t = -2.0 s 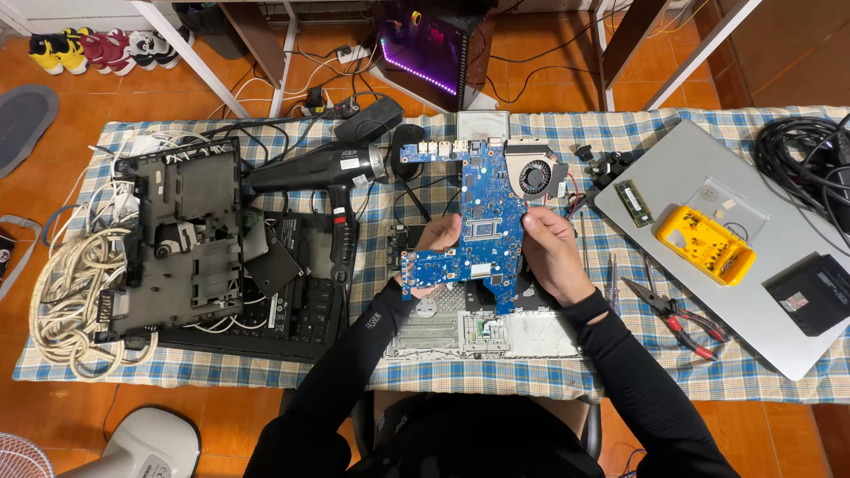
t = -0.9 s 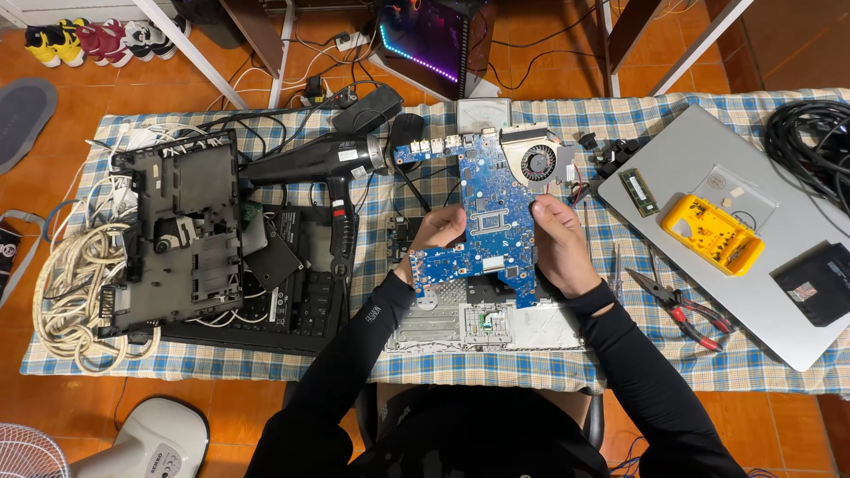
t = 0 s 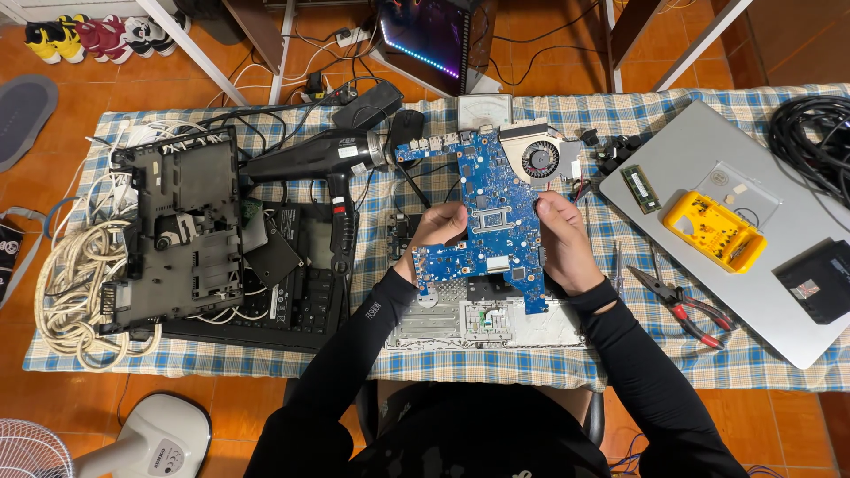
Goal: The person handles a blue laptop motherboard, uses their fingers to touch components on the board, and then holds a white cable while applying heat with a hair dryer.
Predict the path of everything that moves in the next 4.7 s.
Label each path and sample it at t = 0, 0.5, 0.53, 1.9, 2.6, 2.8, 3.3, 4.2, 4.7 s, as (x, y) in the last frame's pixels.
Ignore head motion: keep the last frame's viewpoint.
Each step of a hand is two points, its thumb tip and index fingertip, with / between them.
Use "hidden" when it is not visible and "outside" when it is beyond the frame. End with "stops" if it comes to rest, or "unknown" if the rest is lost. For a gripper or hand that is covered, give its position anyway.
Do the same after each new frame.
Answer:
blue laptop motherboard with cooling fan: (490, 207) (495, 221) (496, 221) (479, 227) (466, 214) (471, 219) stops
left hand: (462, 213)/(478, 223) (473, 234)/(480, 233) (475, 235)/(480, 233) (454, 221)/(493, 215) (437, 199)/(497, 202) (443, 200)/(501, 207) (450, 203)/(509, 224) (447, 200)/(504, 214) (447, 199)/(504, 215)
right hand: (543, 205)/(529, 205) (542, 205)/(529, 204) (543, 205)/(529, 203) (526, 212)/(515, 210) (535, 207)/(530, 218) (544, 201)/(540, 185) (539, 204)/(529, 196) (550, 200)/(535, 191) (553, 201)/(537, 209)

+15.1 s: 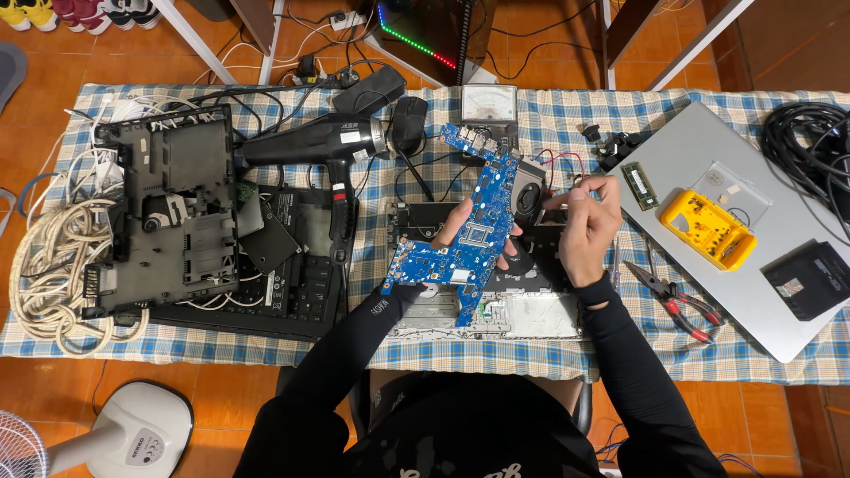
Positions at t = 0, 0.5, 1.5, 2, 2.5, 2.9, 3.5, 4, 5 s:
blue laptop motherboard with cooling fan: (483, 222) (485, 222) (475, 225) (484, 226) (482, 223) (484, 221) (471, 206) stops
left hand: (465, 198)/(510, 209) (466, 197)/(510, 211) (455, 201)/(503, 214) (462, 203)/(509, 214) (462, 198)/(511, 216) (463, 197)/(514, 217) (448, 181)/(510, 206) (443, 178)/(507, 201) (451, 185)/(501, 196)
right hand: (575, 192)/(551, 201) (565, 196)/(546, 202) (679, 192)/(672, 200) unknown

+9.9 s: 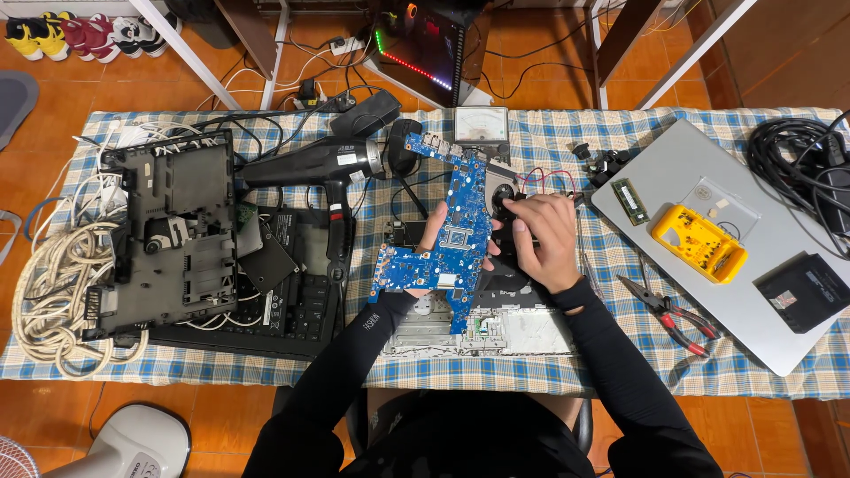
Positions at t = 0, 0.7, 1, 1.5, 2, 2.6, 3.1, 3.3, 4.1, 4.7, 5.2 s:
blue laptop motherboard with cooling fan: (462, 224) (464, 225) (463, 226) (463, 226) (464, 226) (463, 226) (463, 226) (464, 226) (466, 227) (459, 228) (418, 193)
left hand: (438, 201)/(490, 217) (439, 202)/(491, 214) (438, 201)/(491, 213) (438, 202)/(490, 213) (440, 203)/(491, 213) (439, 203)/(490, 214) (439, 202)/(492, 216) (439, 203)/(493, 220) (441, 204)/(492, 216) (429, 207)/(497, 221) (379, 187)/(453, 172)
right hand: (518, 220)/(509, 203) (520, 217)/(511, 200) (518, 218)/(510, 201) (520, 218)/(511, 204) (521, 217)/(513, 204) (519, 220)/(509, 205) (520, 220)/(509, 205) (521, 219)/(512, 204) (522, 218)/(513, 204) (530, 213)/(528, 218) (537, 206)/(533, 201)

